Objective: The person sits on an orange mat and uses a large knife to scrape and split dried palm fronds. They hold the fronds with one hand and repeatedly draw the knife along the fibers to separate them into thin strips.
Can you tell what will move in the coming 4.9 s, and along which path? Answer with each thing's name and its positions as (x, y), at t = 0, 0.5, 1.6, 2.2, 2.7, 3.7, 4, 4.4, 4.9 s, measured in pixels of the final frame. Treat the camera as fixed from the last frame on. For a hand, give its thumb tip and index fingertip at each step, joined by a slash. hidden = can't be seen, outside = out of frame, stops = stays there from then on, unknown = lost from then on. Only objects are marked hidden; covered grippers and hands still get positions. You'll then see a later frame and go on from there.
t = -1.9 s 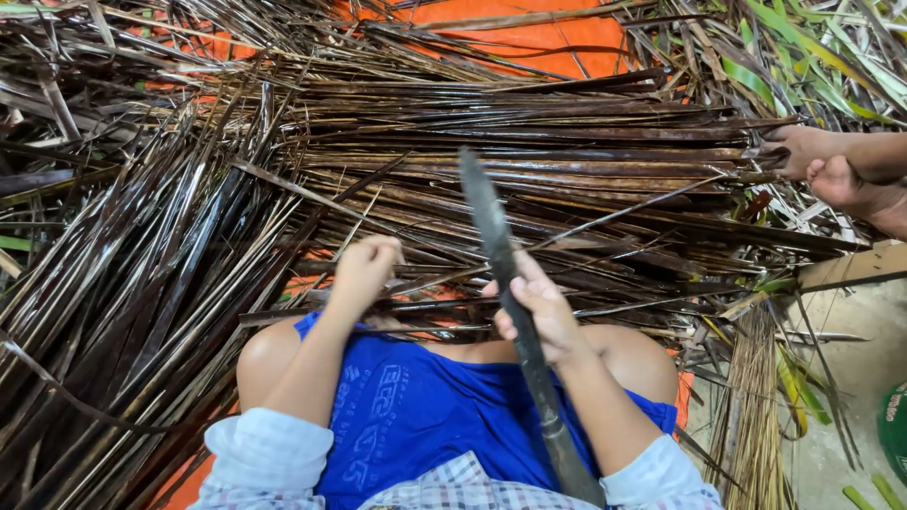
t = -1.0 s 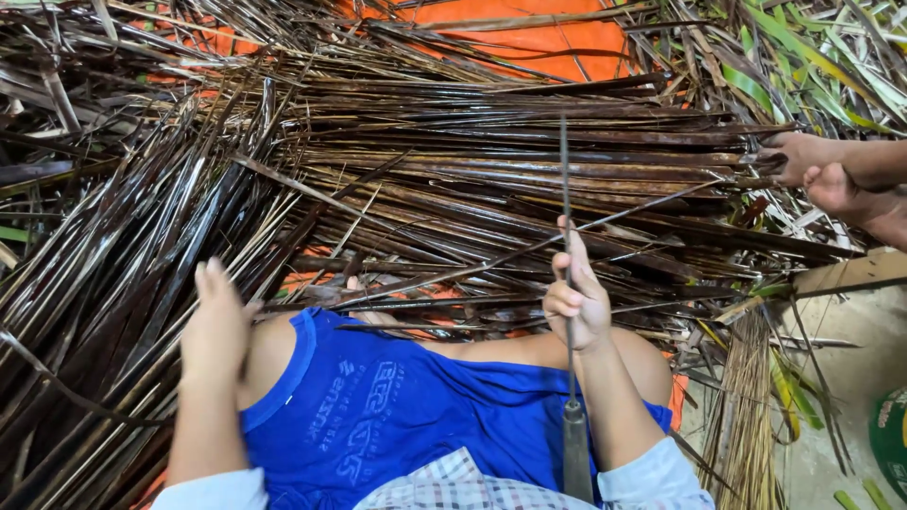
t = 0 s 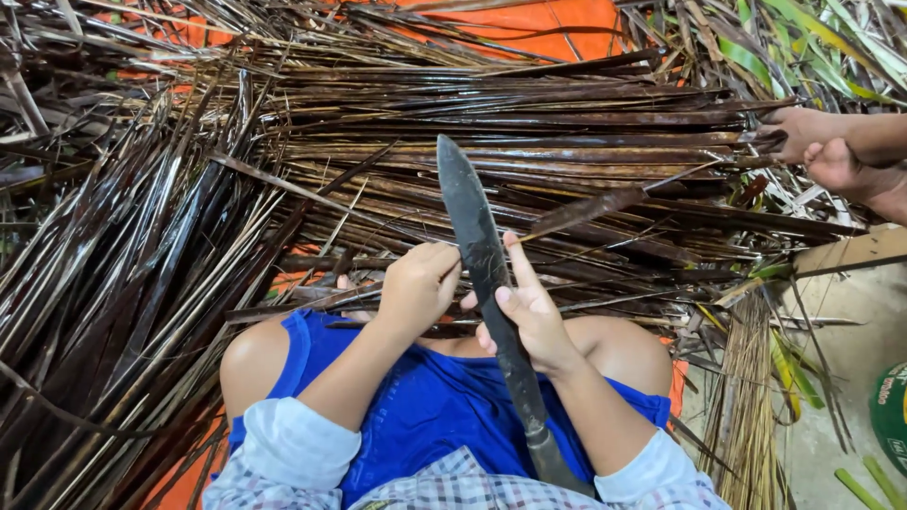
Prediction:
large knife: (502, 319) (501, 316) (499, 322) (538, 303) (548, 298) (472, 332) (470, 331) (518, 312) (548, 307)
thin palm frond rib: (546, 228) (535, 224) (520, 236) (407, 260) hidden hidden hidden (458, 240) (460, 225)
left hand: (458, 263)/(460, 267) (467, 267)/(466, 249) (454, 266)/(459, 278) (411, 262)/(420, 265) (323, 209)/(333, 212) (414, 246)/(427, 251) (415, 251)/(428, 255) (412, 260)/(422, 260) (392, 253)/(402, 253)
right hand: (499, 291)/(512, 235) (500, 292)/(510, 237) (493, 304)/(501, 248) (534, 271)/(554, 220) (545, 263)/(573, 214) (466, 320)/(478, 255) (466, 321)/(478, 256) (513, 291)/(534, 231) (541, 258)/(575, 215)

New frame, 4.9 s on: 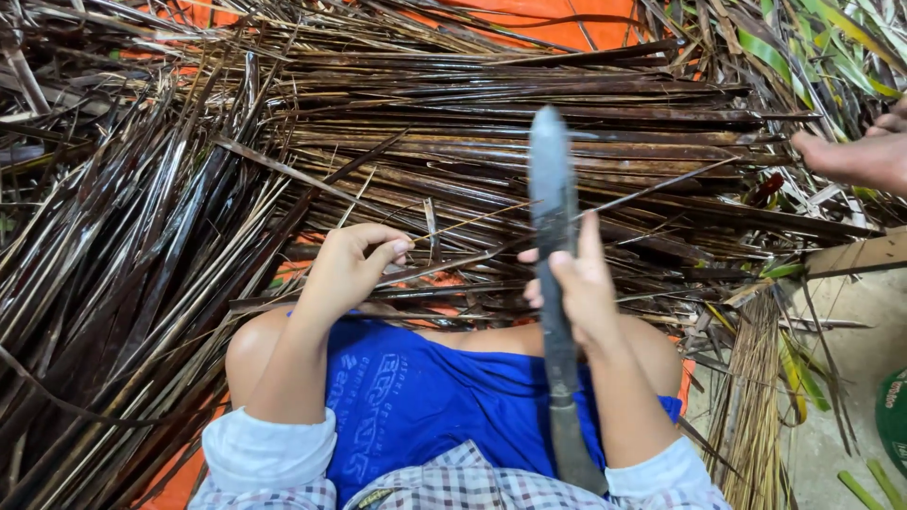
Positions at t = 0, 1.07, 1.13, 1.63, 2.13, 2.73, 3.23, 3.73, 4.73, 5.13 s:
large knife: (558, 305) (502, 351) stops
thin palm frond rib: (475, 220) (473, 269) (478, 286) (723, 274) hidden hidden hidden hidden hidden hidden
long brown palm frond: hidden hidden hidden hidden hidden (669, 213) (666, 204) (669, 203) (478, 172) (457, 112)
left hand: (404, 247)/(415, 247) (446, 274)/(448, 277) (461, 278)/(467, 280) (376, 274)/(383, 251) (388, 281)/(395, 259) (384, 286)/(397, 271) (389, 291)/(401, 276) (424, 297)/(438, 281) (384, 187)/(382, 150) (488, 270)/(490, 244)
right hand: (555, 255)/(591, 211) (480, 295)/(489, 274) (477, 301)/(479, 269) (743, 385)/(751, 365) unknown

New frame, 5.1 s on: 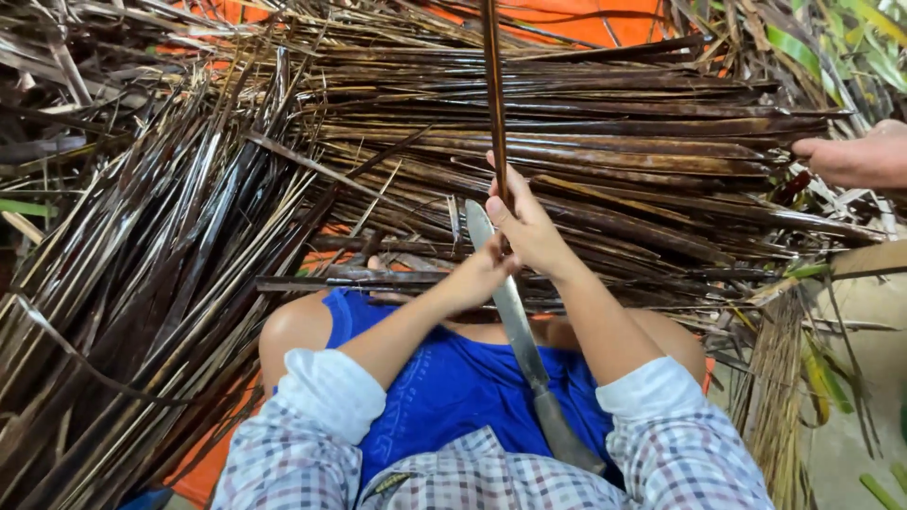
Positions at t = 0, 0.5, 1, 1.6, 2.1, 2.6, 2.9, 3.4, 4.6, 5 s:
large knife: (520, 337) (520, 337) (520, 337) (520, 337) (520, 337) (520, 337) (520, 337) (522, 346) (482, 277) (487, 280)
long brown palm frond: (495, 99) (390, 105) (479, 75) (581, 94) (491, 83) (495, 73) (506, 78) (451, 79) (567, 111) (586, 123)
left hand: (517, 257)/(518, 232) (425, 175)/(423, 155) (434, 197)/(436, 164) (458, 202)/(448, 167) (438, 198)/(418, 163) (427, 196)/(424, 156) (428, 203)/(431, 165) (439, 188)/(449, 174) (470, 223)/(474, 212) (461, 236)/(467, 226)
right hand: (494, 200)/(493, 156) (530, 213)/(528, 191) (508, 215)/(529, 160) (495, 228)/(534, 166) (516, 213)/(561, 162) (519, 205)/(549, 156) (540, 223)/(533, 195) (495, 302)/(491, 285) (483, 270)/(489, 205) (491, 277)/(499, 215)

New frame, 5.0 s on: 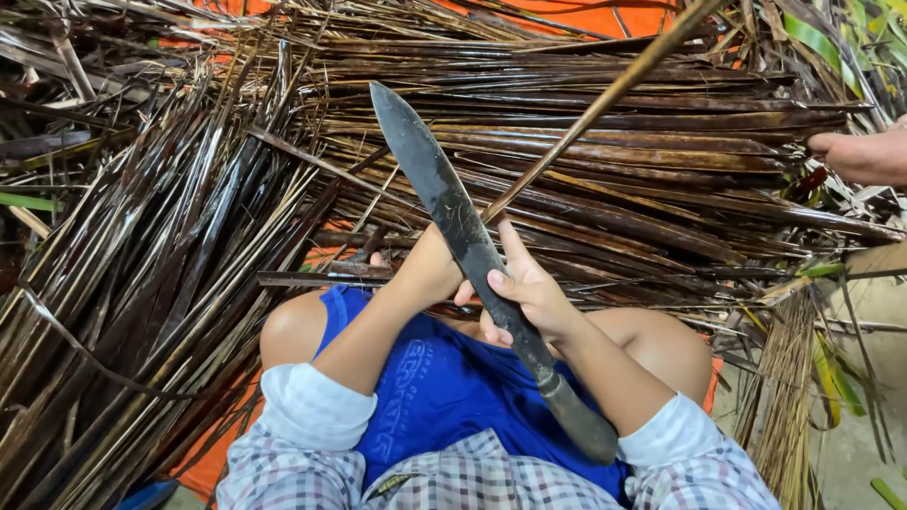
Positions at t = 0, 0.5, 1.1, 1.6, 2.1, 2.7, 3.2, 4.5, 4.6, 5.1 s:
large knife: (486, 276) (491, 277) (491, 282) (496, 288) (487, 292) (499, 280) (498, 296) (547, 256) (546, 260) (592, 229)
long brown palm frond: (588, 116) (566, 108) (537, 115) (549, 113) (596, 105) (630, 108) (610, 110) (600, 146) (601, 145) (588, 169)
left hand: (460, 232)/(466, 222) (460, 245)/(468, 238) (465, 246)/(477, 243) (465, 235)/(469, 231) (463, 233)/(469, 216) (457, 243)/(460, 254) (468, 242)/(467, 249) (435, 251)/(436, 267) (434, 254)/(434, 270) (399, 271)/(397, 284)
right hand: (489, 275)/(498, 211) (491, 271)/(493, 208) (489, 272)/(486, 214) (488, 274)/(487, 215) (480, 286)/(480, 222) (490, 274)/(495, 211) (483, 273)/(491, 215) (542, 238)/(552, 182) (542, 238)/(552, 182) (591, 200)/(607, 156)

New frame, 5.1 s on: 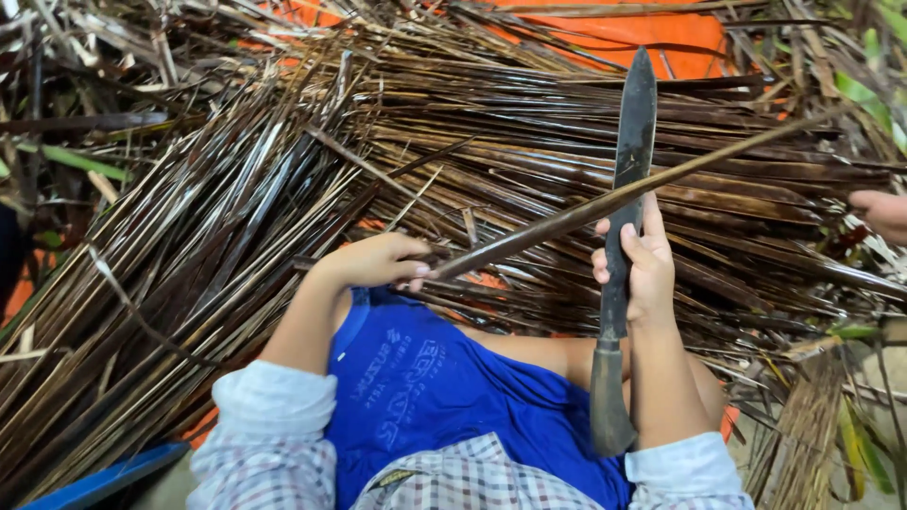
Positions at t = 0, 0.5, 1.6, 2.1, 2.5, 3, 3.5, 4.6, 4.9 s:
large knife: (621, 255) (647, 256) (686, 259) (701, 235) (706, 233) (525, 275) (527, 278) (526, 272) (529, 268)
long brown palm frond: (624, 195) (592, 208) (464, 216) (384, 173) (443, 100) (521, 150) (597, 199) (686, 179) (642, 185)
left hand: (430, 270)/(427, 283) (330, 254)/(336, 251) (174, 251)/(180, 248) (364, 277)/(372, 278) (436, 187)/(441, 181) (486, 237)/(502, 212) (492, 243)/(502, 229) (495, 247)/(516, 232) (502, 246)/(523, 235)
right hand: (623, 226)/(644, 187) (660, 215)/(681, 187) (706, 220)/(721, 192) (712, 221)/(780, 210) (714, 222)/(784, 209) (531, 277)/(543, 219) (531, 279)/(543, 222) (530, 281)/(549, 219) (533, 278)/(555, 218)

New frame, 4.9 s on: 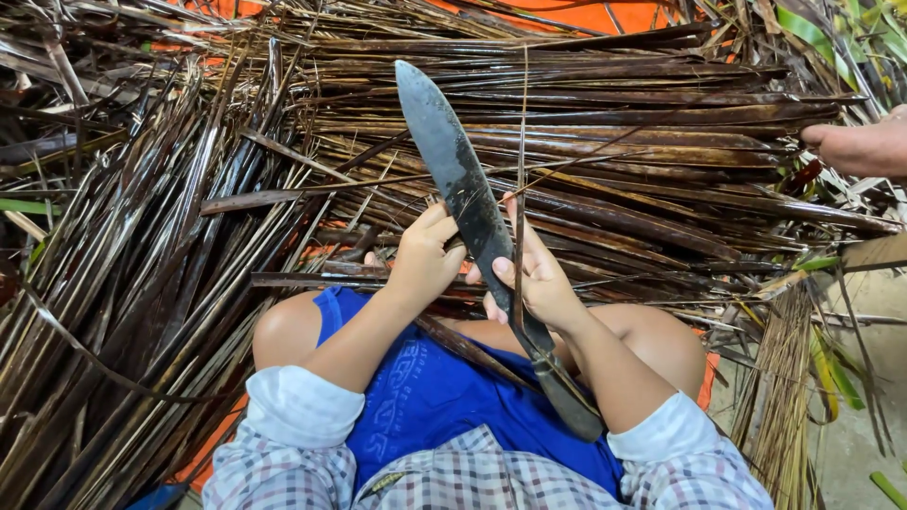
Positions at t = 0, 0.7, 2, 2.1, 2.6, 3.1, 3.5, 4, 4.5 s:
large knife: (490, 255) (538, 227) (611, 207) (609, 205) (618, 206) (621, 206) (611, 205) (614, 198) (650, 195)
long brown palm frond: (595, 152) (549, 180) (488, 193) (476, 199) (430, 215) (375, 231) (364, 236) (246, 254) (182, 196)
left hand: (461, 234)/(481, 220) (447, 229)/(459, 207) (326, 235)/(336, 220) (312, 247)/(320, 232) (212, 285)/(212, 272) (122, 312)/(105, 304) (104, 315)/(99, 309) (62, 344)/(83, 316) (95, 309)/(107, 284)
right hand: (496, 265)/(511, 198) (540, 234)/(553, 176) (617, 196)/(628, 157) (615, 198)/(626, 158) (625, 196)/(641, 152) (629, 196)/(646, 151) (616, 198)/(632, 152) (614, 195)/(640, 145) (652, 184)/(685, 141)

